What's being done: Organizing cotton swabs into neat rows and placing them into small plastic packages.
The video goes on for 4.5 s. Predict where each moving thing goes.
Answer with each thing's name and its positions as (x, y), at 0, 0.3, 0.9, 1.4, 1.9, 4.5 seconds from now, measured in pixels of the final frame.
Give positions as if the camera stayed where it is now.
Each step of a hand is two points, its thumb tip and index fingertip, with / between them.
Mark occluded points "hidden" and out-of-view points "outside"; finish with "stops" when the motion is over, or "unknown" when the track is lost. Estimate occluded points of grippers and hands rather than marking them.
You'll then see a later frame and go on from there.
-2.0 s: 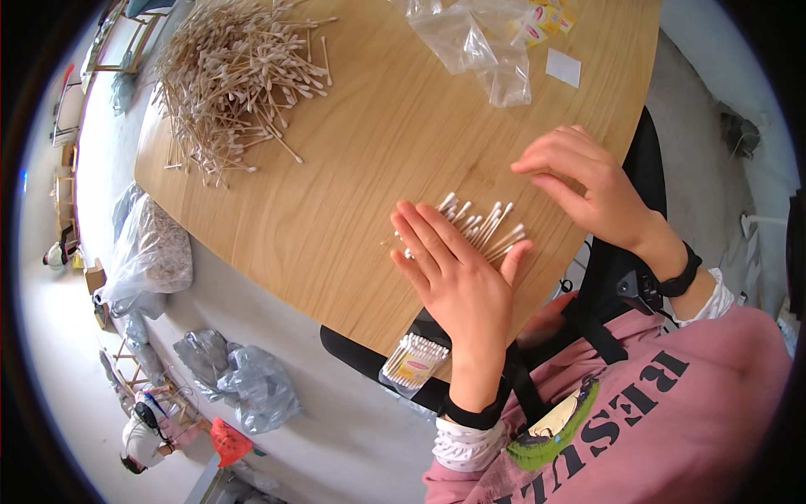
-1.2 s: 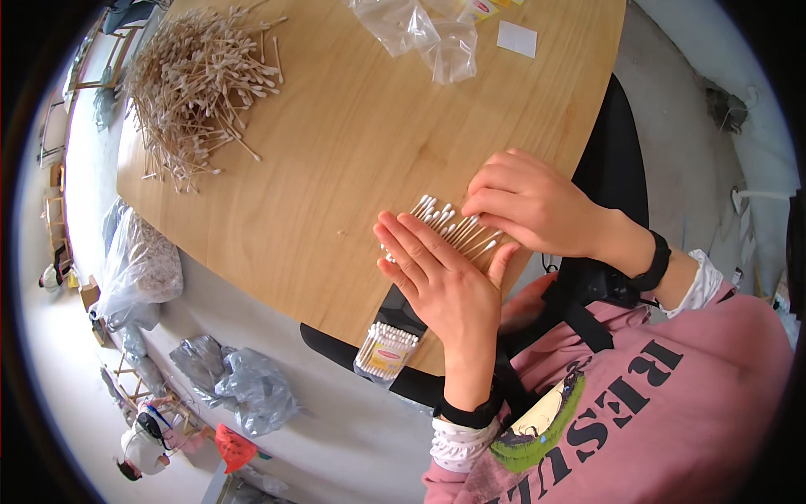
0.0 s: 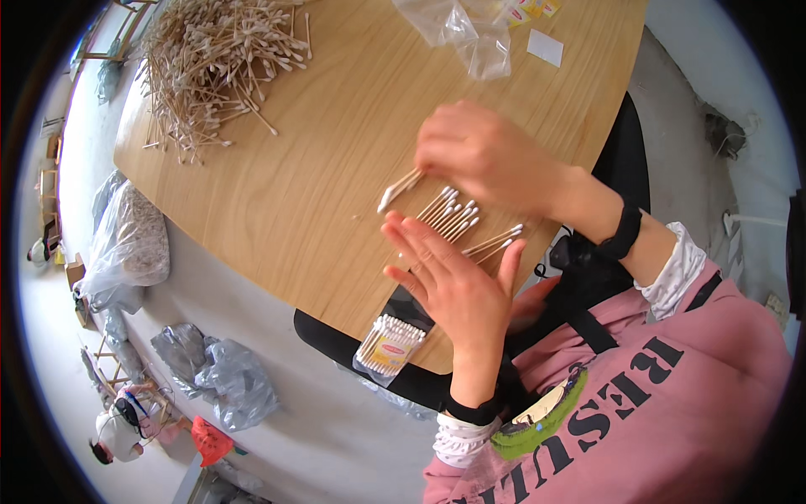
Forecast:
row of cotton swabs: (445, 219) (442, 222) (445, 215) (430, 226) (431, 229) outside
small bunch of cotton swabs: (402, 189) (419, 197) (419, 197) (419, 197) (419, 197) hidden
left hand: (520, 240)/(407, 218) (509, 239)/(390, 218) (507, 223)/(395, 191) (364, 331)/(330, 283) (381, 318)/(342, 262) unknown
right hand: (436, 174)/(435, 166) (480, 174)/(470, 161) (530, 239)/(519, 213) (495, 244)/(486, 240) (484, 232)/(462, 173) unknown

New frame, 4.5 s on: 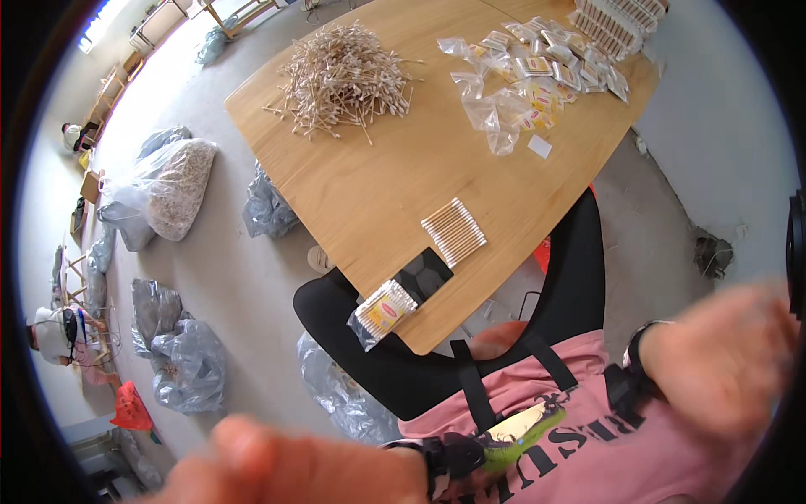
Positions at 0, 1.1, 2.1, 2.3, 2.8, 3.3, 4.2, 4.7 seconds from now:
cotton swab: hidden hidden (523, 239) (523, 269) (522, 298) (521, 316) (618, 205) hidden
left hand: (231, 451)/(132, 400) (532, 300)/(486, 258) (509, 284)/(486, 246) (521, 296)/(515, 279) (512, 321)/(513, 312) (507, 345)/(506, 330) (449, 298)/(437, 268) (419, 264)/(395, 243)

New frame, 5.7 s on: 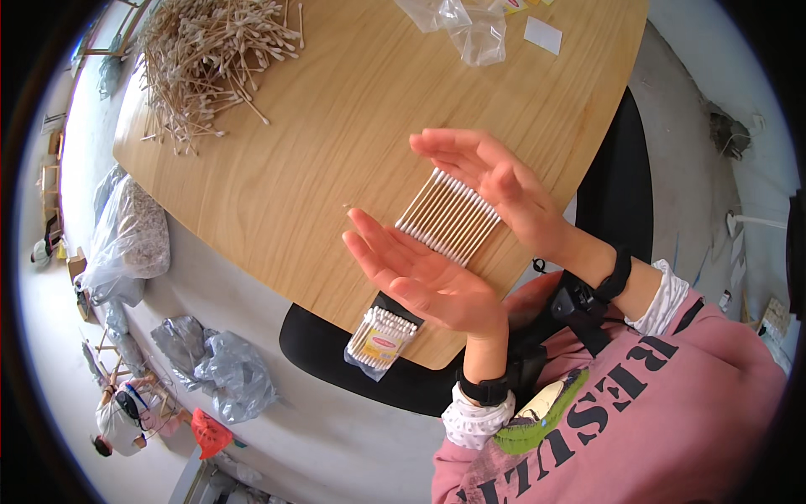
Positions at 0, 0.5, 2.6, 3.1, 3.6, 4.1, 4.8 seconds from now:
row of cotton swabs: (448, 217) (452, 216) (438, 224) (440, 224) (442, 223) (436, 240) (436, 240)
left hand: (385, 289)/(344, 232) (386, 283)/(354, 222) (506, 236)/(400, 211) unknown
right hand: (515, 164)/(430, 133) (504, 172)/(421, 136) (478, 202)/(485, 195) (443, 198)/(444, 194) (607, 140)/(602, 132) (602, 137)/(551, 113) (506, 161)/(433, 132)

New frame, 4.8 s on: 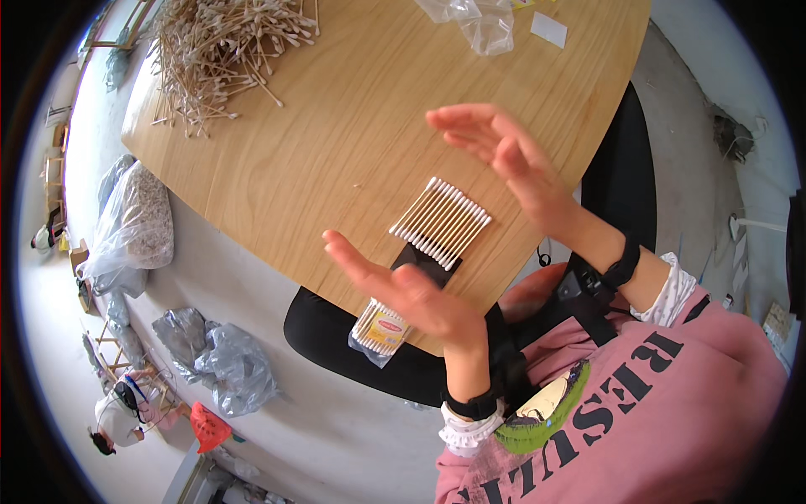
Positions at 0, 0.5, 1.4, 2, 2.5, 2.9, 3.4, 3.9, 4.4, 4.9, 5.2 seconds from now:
row of cotton swabs: (440, 223) hidden hidden (450, 211) (451, 211) (451, 211) (453, 210) (454, 211) (457, 214) (462, 219) (464, 219)
right hand: (508, 139)/(439, 116) (448, 175)/(438, 166) (654, 128)/(650, 122) (499, 199)/(494, 214) (501, 198)/(495, 214) (494, 198)/(494, 210) (488, 194)/(487, 201) (484, 192)/(478, 197) (482, 188)/(468, 190) (472, 184)/(469, 190) (470, 176)/(459, 180)

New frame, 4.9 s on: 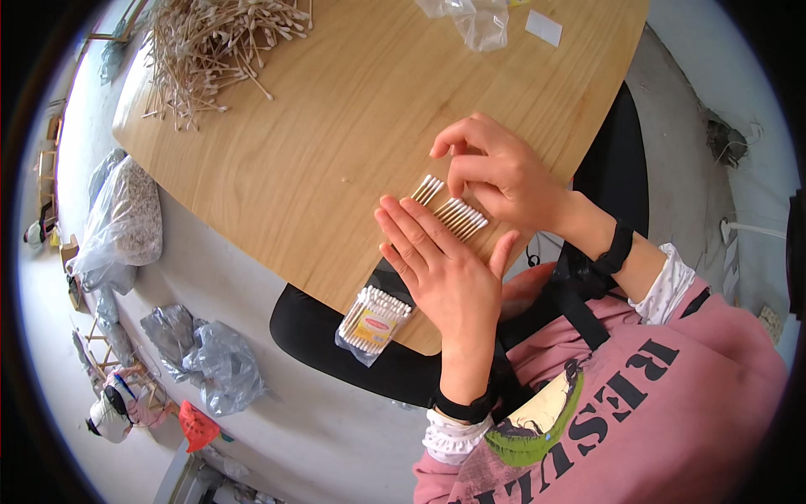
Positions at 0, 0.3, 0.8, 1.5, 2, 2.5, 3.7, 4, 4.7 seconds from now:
row of cotton swabs: (451, 215) (453, 215) (451, 215) (446, 238) (435, 251) (439, 246) (429, 250) (430, 247) hidden
plastic swab package with yellow label: (373, 323) (373, 323) (373, 323) (373, 323) (373, 323) (373, 323) (373, 323) (373, 323) (393, 297)
right hand: (462, 180)/(459, 186) (460, 172)/(449, 176) (457, 181)/(451, 183) (488, 177)/(467, 138) (410, 210)/(386, 162) (411, 213)/(377, 175) (402, 213)/(368, 174) (401, 210)/(364, 180) (365, 258)/(324, 236)

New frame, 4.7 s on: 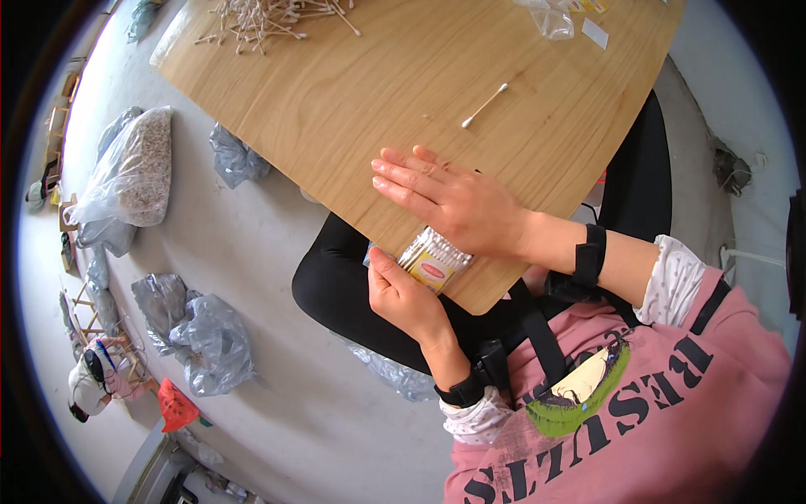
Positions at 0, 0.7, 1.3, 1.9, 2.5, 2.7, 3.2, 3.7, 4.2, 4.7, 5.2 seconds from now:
plastic swab package with yellow label: (431, 263) (434, 266) (411, 267) (522, 240) (525, 192) (518, 197) (525, 194) (525, 218) (510, 204) (508, 210) (506, 200)
left hand: (369, 249)/(405, 255) (450, 286)/(405, 246) (427, 263)/(399, 256) (516, 246)/(500, 228) (523, 192)/(513, 174) (506, 191)/(509, 175) (502, 198)/(505, 181) (521, 230)/(514, 205) (501, 213)/(500, 198) (503, 222)/(496, 204) (499, 215)/(498, 200)
right hand: (415, 212)/(377, 181) (474, 198)/(417, 169) (485, 217)/(435, 186) (547, 233)/(500, 212) (534, 191)/(504, 173) (532, 187)/(501, 171) (552, 180)/(502, 173) (546, 226)/(499, 194) (533, 201)/(523, 196) (534, 197)/(512, 194) (531, 204)/(524, 198)

